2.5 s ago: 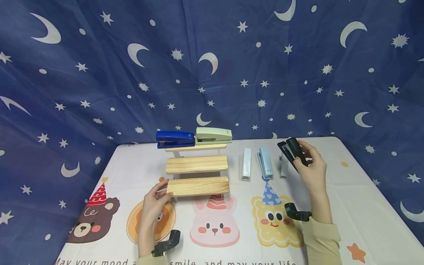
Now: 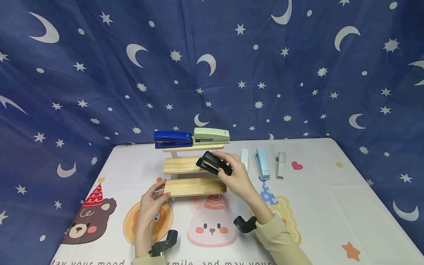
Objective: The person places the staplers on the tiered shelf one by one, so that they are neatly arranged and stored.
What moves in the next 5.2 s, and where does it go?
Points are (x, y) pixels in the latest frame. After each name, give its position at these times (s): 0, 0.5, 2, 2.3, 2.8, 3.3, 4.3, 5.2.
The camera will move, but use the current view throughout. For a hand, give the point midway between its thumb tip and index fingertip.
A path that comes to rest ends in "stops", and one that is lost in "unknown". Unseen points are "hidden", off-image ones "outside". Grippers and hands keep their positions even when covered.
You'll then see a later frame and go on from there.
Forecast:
black stapler: (214, 164) (200, 162) (175, 164) stops
right hand: (216, 162) (202, 158) (173, 159) (172, 158) (172, 158) (178, 158) (209, 162) (244, 156)

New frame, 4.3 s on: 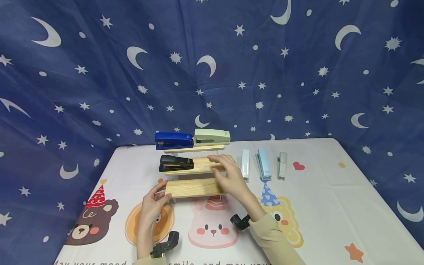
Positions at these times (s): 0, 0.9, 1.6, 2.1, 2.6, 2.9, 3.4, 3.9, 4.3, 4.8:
light blue stapler: (264, 164) (264, 164) (264, 164) (263, 160) (263, 160) (263, 160) (262, 161) (263, 161) (263, 157) (264, 152)
right hand: (210, 163) (245, 156) (261, 157) (265, 159) (264, 160) (264, 160) (264, 160) (265, 159) (266, 157) (267, 153)

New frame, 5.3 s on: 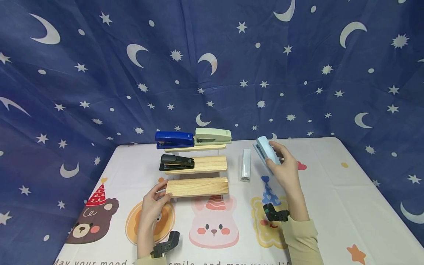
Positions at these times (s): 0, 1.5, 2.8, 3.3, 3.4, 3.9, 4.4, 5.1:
light blue stapler: (268, 152) (242, 159) (215, 160) stops
right hand: (269, 150) (243, 157) (214, 159) (211, 157) (211, 157) (210, 156) (210, 156) (218, 154)

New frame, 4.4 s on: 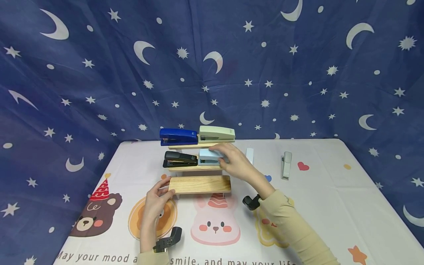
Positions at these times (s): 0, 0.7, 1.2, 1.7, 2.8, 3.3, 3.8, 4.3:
right hand: (214, 154) (222, 152) (237, 152) (243, 154) (247, 159) (246, 159) (247, 160) (250, 162)

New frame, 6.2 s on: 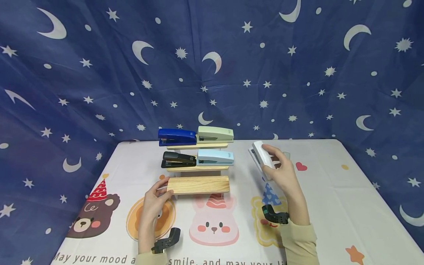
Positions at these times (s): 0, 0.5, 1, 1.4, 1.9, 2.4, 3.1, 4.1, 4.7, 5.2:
white stapler: (262, 158) (259, 159) (249, 161) (238, 164) (223, 169) (210, 173) (195, 179) (183, 183) stops
right hand: (263, 156) (260, 157) (249, 159) (238, 163) (223, 169) (209, 174) (193, 180) (181, 184) stops

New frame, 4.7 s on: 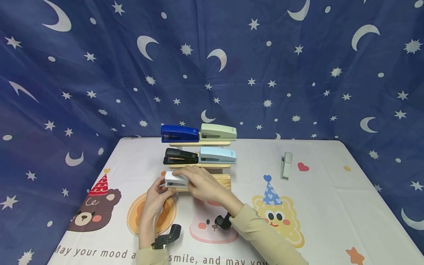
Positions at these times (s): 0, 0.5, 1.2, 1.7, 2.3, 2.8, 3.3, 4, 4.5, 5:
right hand: (181, 178) (183, 178) (189, 177) (206, 174) (234, 162) (265, 154) (285, 155) (292, 160) (290, 162) (289, 162)

